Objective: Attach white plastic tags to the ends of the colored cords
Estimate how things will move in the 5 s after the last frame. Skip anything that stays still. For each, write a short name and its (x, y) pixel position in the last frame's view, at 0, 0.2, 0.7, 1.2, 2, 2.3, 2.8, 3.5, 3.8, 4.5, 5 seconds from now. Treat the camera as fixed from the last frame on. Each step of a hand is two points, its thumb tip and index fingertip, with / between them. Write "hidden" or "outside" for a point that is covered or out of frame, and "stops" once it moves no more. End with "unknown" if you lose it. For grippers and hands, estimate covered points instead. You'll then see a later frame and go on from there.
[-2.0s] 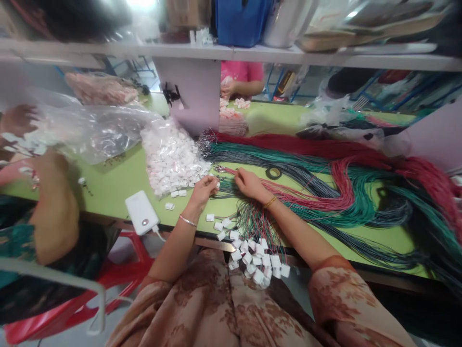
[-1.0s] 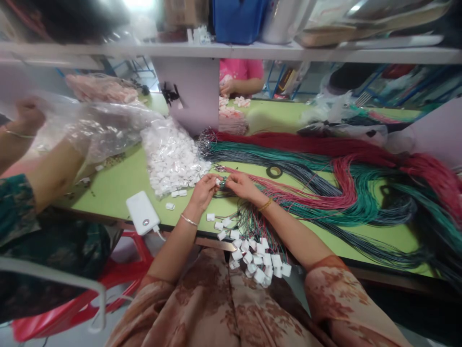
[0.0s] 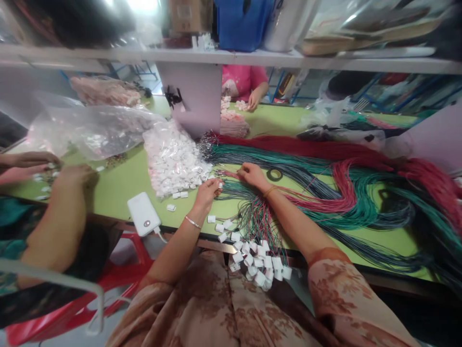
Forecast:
white plastic tag: (171, 207) (171, 207) (171, 207) (171, 207) (171, 207) (171, 207) (185, 197) (206, 181) (209, 183) (215, 185) (219, 187)
thin red cord: (235, 173) (235, 173) (222, 176) (227, 184) (230, 183) hidden hidden hidden hidden hidden hidden
left hand: (222, 181)/(221, 182) (222, 181)/(221, 182) (220, 181)/(220, 180) (221, 180)/(221, 181) (233, 190)/(234, 190) (266, 235)/(266, 221) (186, 202)/(189, 199) (206, 176)/(207, 176) (210, 180)/(208, 179) (216, 184)/(214, 181) (219, 186)/(216, 184)
right hand: (241, 173)/(242, 176) (241, 170)/(240, 173) (223, 175)/(225, 177) (228, 183)/(232, 188) (231, 183)/(233, 189) (225, 200)/(225, 200) (224, 197)/(225, 199) (227, 187)/(228, 188) (221, 183)/(223, 185) (220, 185)/(225, 191) (220, 188)/(224, 193)

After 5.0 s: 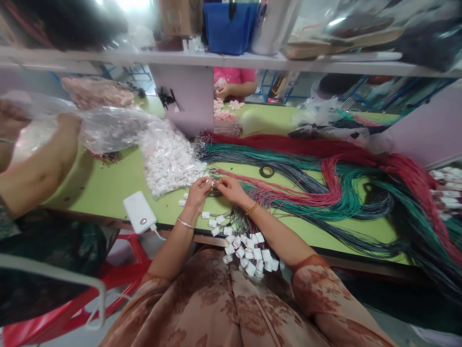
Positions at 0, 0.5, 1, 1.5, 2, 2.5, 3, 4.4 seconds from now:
thin green cord: hidden (226, 178) (216, 175) (218, 185) (216, 187) hidden hidden hidden
thin red cord: hidden hidden hidden hidden hidden (227, 173) (216, 172) (218, 186)
right hand: (214, 185)/(218, 190) (229, 181)/(228, 182) (218, 178)/(218, 181) (220, 186)/(222, 189) (218, 188)/(219, 191) (231, 173)/(231, 174) (219, 171)/(220, 174) (219, 188)/(221, 191)

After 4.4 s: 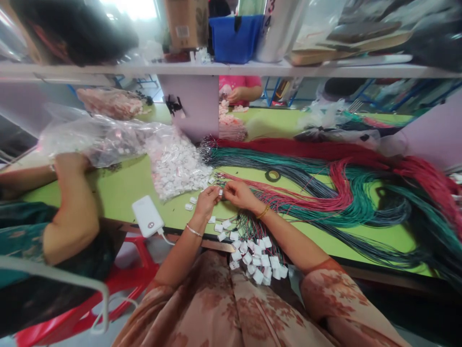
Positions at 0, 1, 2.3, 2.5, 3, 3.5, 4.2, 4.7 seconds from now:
thin green cord: hidden hidden hidden hidden hidden (226, 179) (222, 188) (222, 190)
left hand: (222, 189)/(220, 189) (202, 200)/(204, 202) (220, 187)/(218, 185) (221, 189)/(220, 186) (215, 192)/(217, 189) (216, 187)/(216, 186) (215, 185)/(214, 185) (220, 188)/(217, 189)
right hand: (225, 193)/(228, 196) (225, 196)/(225, 198) (223, 188)/(227, 192) (223, 191)/(226, 194) (232, 186)/(232, 188) (229, 180)/(231, 183) (225, 190)/(228, 193) (222, 193)/(226, 198)

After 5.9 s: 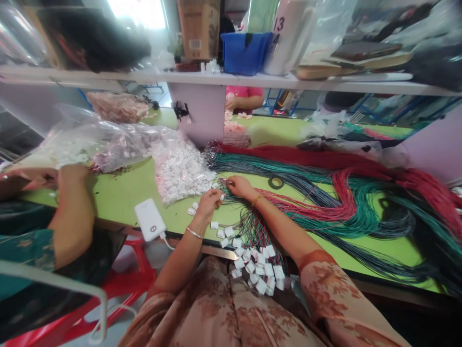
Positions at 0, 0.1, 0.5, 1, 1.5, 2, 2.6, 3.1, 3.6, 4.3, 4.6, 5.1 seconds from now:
white plastic tag: (222, 197) (222, 197) (220, 195) (220, 194) (223, 196) (236, 230) hidden hidden hidden hidden hidden hidden
white plastic tag: hidden hidden hidden hidden hidden hidden (205, 198) (213, 184) (219, 189) (222, 193) stops
thin red cord: (226, 183) (226, 183) (226, 189) (228, 192) (227, 196) hidden hidden hidden hidden hidden hidden hidden
left hand: (224, 194)/(221, 195) (224, 194)/(221, 195) (221, 192)/(219, 192) (222, 191)/(219, 193) (225, 193)/(222, 194) (239, 220)/(236, 218) (207, 201)/(207, 199) (214, 182)/(213, 181) (220, 189)/(218, 188) (225, 192)/(222, 191) stops
right hand: (230, 186)/(230, 187) (229, 185)/(229, 186) (227, 190)/(228, 191) (230, 195)/(232, 196) (229, 198)/(229, 200) (235, 190)/(234, 184) (226, 201)/(226, 202) (227, 192)/(227, 194) (229, 195)/(228, 196) stops

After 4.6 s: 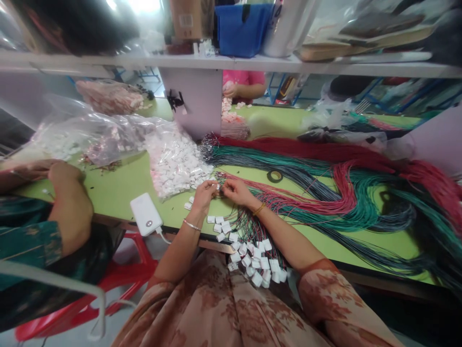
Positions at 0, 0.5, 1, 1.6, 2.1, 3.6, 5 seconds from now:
thin green cord: hidden hidden (236, 179) (227, 184) (226, 187) hidden hidden
left hand: (221, 187)/(218, 185) (222, 187)/(220, 186) (219, 189)/(219, 187) (220, 186)/(219, 184) (222, 186)/(220, 185) (221, 186)/(219, 185) (245, 216)/(243, 216)
right hand: (223, 191)/(226, 193) (223, 189)/(225, 192) (238, 183)/(240, 181) (227, 186)/(228, 188) (228, 189)/(228, 192) (223, 175)/(225, 177) (227, 188)/(229, 193)

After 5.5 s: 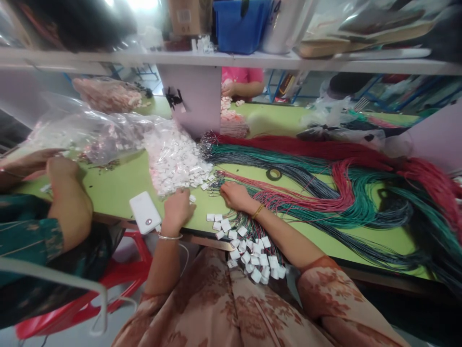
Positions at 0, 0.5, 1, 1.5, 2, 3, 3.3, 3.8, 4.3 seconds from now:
white plastic tag: (194, 193) (201, 182) (215, 180) (217, 184) (214, 184) (220, 186) stops
thin green cord: hidden hidden hidden hidden hidden (230, 177) (232, 178) (231, 179) (227, 187)
left hand: (196, 204)/(195, 200) (208, 183)/(205, 182) (214, 176)/(212, 180) (220, 179)/(215, 187) (216, 183)/(212, 186) (221, 183)/(218, 185) (221, 182)/(219, 183) (222, 184)/(222, 181) (224, 184)/(224, 183)
right hand: (223, 194)/(223, 194) (224, 184)/(224, 186) (225, 186)/(226, 188) (224, 190)/(224, 192) (233, 182)/(234, 184) (234, 176)/(233, 177) (236, 178)/(236, 179) (233, 179)/(235, 184) (228, 188)/(230, 191)

